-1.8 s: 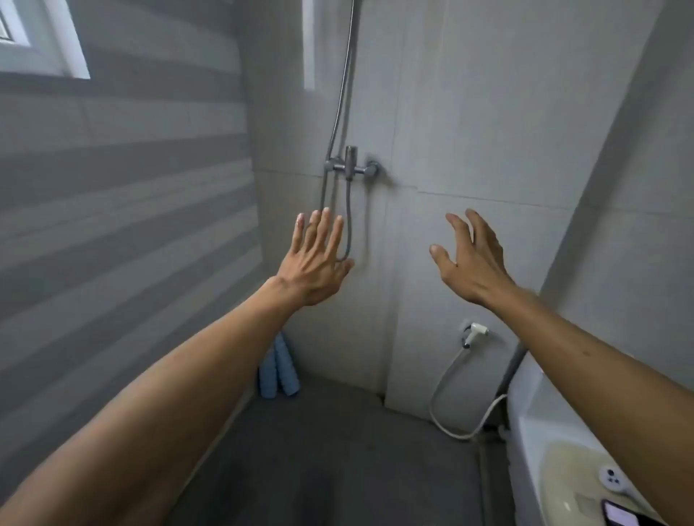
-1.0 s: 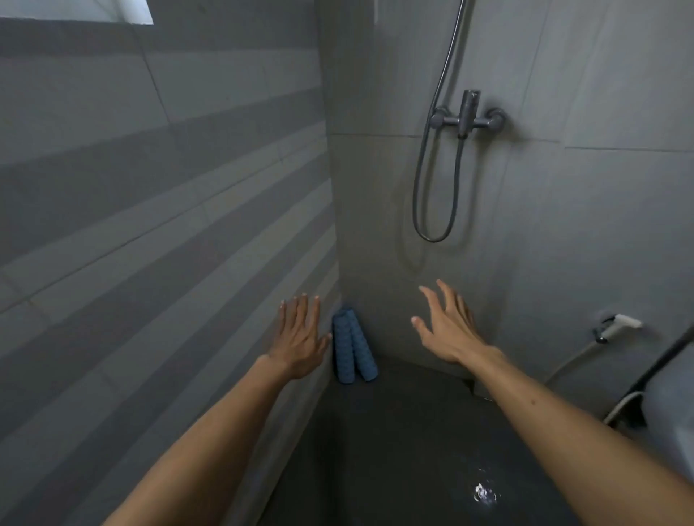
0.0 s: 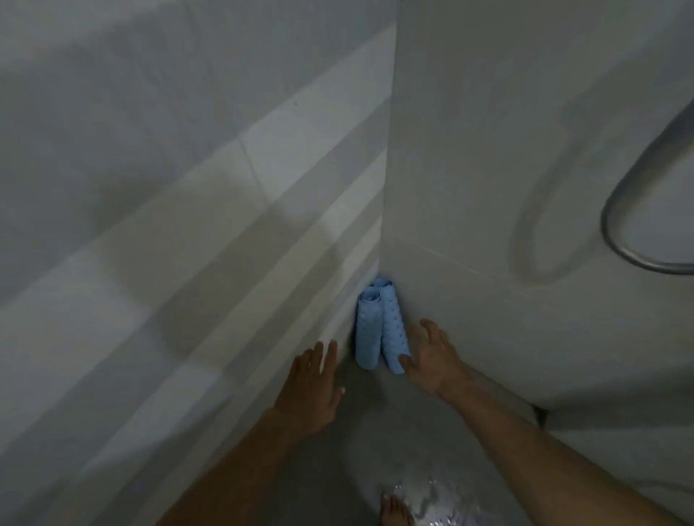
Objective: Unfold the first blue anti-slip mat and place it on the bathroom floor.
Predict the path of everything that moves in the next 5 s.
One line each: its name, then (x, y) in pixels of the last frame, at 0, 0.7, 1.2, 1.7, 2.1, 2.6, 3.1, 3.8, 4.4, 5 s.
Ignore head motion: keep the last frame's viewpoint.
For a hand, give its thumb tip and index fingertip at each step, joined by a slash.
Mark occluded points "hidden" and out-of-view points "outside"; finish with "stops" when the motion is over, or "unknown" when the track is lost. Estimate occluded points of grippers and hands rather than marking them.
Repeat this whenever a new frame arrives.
blue anti-slip mat: (369, 329) (368, 334) (363, 371) (392, 457) (456, 516) outside outside outside outside outside
left hand: (343, 381)/(330, 337) (363, 320)/(368, 300) (353, 362)/(352, 352) (376, 446)/(366, 427) outside/(423, 493) outside outside/(497, 514) (456, 525)/(478, 499) outside (451, 490)/(444, 472)
right hand: (402, 352)/(413, 321) (369, 321)/(373, 306) (367, 365)/(373, 339) (395, 446)/(398, 437) (469, 525)/outside outside outside outside outside outside

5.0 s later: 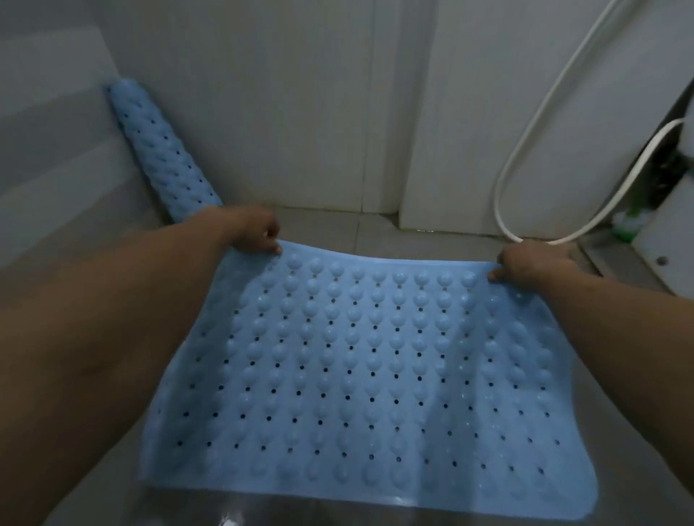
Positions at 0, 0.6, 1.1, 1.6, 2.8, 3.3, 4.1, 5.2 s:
blue anti-slip mat: (371, 369) (373, 377) (381, 328) stops
left hand: (281, 252)/(269, 242) (315, 309)/(298, 281) (321, 302)/(309, 282) (327, 291)/(314, 273) (294, 278)/(291, 258) (298, 275)/(287, 260) stops
right hand: (486, 274)/(501, 266) (430, 327)/(444, 307) (418, 320)/(436, 300) (423, 304)/(438, 286) (338, 278)/(347, 260) (322, 277)/(332, 271) (321, 275)/(342, 260) (320, 276)/(342, 260)

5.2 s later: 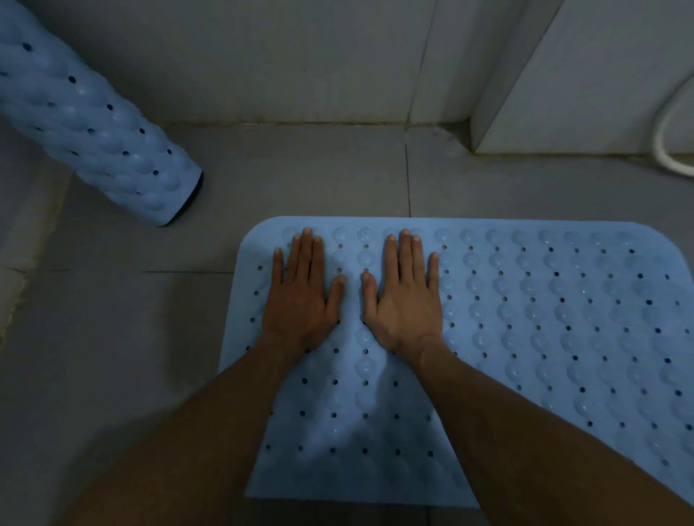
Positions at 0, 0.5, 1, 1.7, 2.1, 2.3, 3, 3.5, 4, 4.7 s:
left hand: (339, 278)/(314, 240) (393, 288)/(362, 251) (559, 284)/(521, 243) (552, 282)/(519, 243) (547, 283)/(515, 244) (548, 284)/(514, 245) (551, 285)/(517, 247) (455, 385)/(420, 331) (440, 374)/(406, 329) (443, 372)/(408, 325)
right hand: (369, 274)/(398, 237) (472, 296)/(478, 257) (608, 281)/(618, 245) (604, 279)/(613, 244) (605, 281)/(619, 244) (598, 280)/(610, 244) (601, 280)/(608, 248) (480, 387)/(494, 337) (481, 366)/(497, 325) (476, 365)/(498, 325)

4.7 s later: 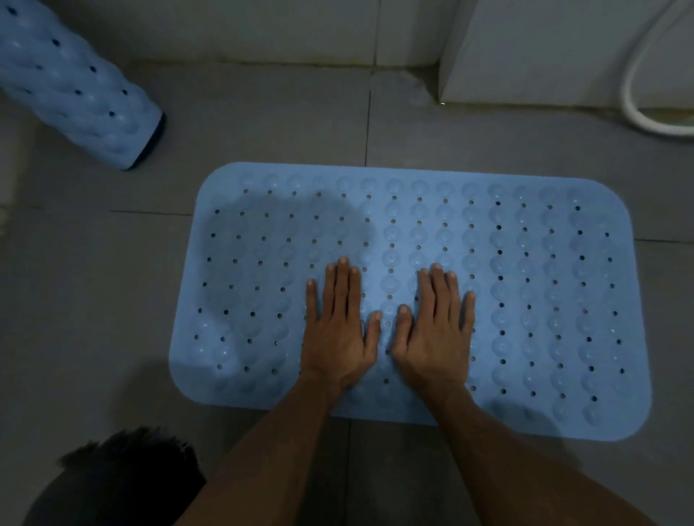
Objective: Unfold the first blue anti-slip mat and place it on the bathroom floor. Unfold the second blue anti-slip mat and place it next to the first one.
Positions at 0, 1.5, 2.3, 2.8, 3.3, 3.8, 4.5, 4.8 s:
blue anti-slip mat: (67, 85) (67, 85) (67, 85) (32, 34) (28, 35) outside (214, 107) (72, 171)
left hand: (376, 312)/(349, 269) outside outside outside outside outside unknown
right hand: (408, 307)/(433, 272) (169, 27)/outside outside outside outside outside unknown

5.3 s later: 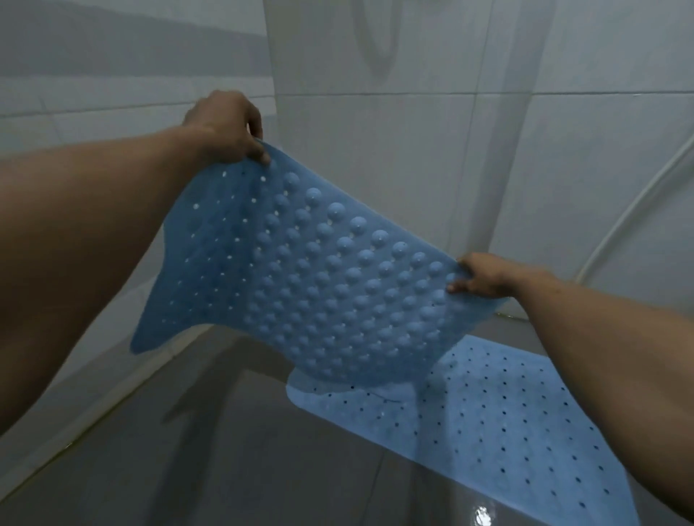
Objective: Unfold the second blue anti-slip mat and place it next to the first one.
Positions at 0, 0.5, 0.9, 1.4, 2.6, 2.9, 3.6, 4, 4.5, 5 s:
blue anti-slip mat: (323, 277) (329, 298) (369, 428) outside outside outside outside outside outside outside
left hand: (275, 165)/(260, 147) (249, 200)/(239, 183) (306, 291)/(301, 274) (349, 382)/(346, 367) (366, 458)/(364, 420) (360, 482)/(359, 438) (358, 488)/(358, 442) (356, 483)/(356, 439) (357, 480)/(359, 439) (314, 461)/(310, 423)
right hand: (447, 290)/(455, 279) (429, 248)/(451, 224) (512, 378)/(540, 358) (527, 465)/(543, 441) (462, 507)/(489, 475) outside/(490, 503) outside/(491, 510) outside/(489, 507) outside/(488, 508) (339, 475)/(361, 443)

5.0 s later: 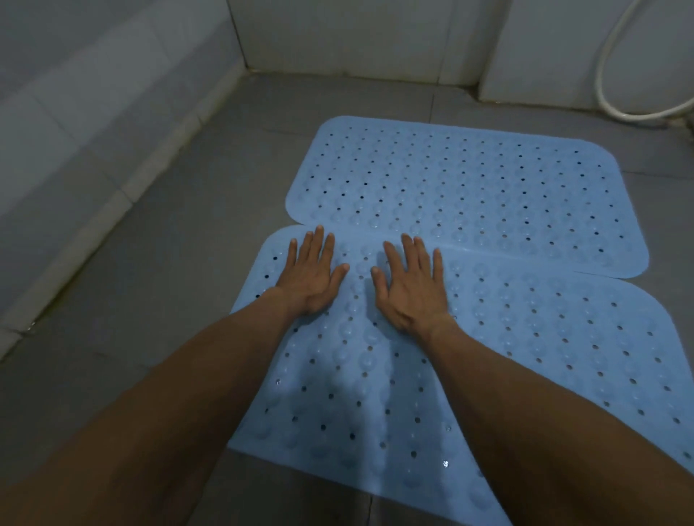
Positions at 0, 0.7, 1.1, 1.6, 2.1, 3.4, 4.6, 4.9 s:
left hand: (345, 264)/(329, 233) (354, 260)/(344, 232) (353, 263)/(344, 233) (354, 262)/(345, 233) (356, 262)/(346, 234) (538, 301)/(516, 267) stops
right hand: (376, 268)/(391, 239) (384, 261)/(408, 239) (385, 265)/(408, 242) (385, 264)/(408, 241) (384, 263)/(407, 242) (572, 301)/(576, 276) (567, 302)/(576, 277) (566, 303)/(575, 277)

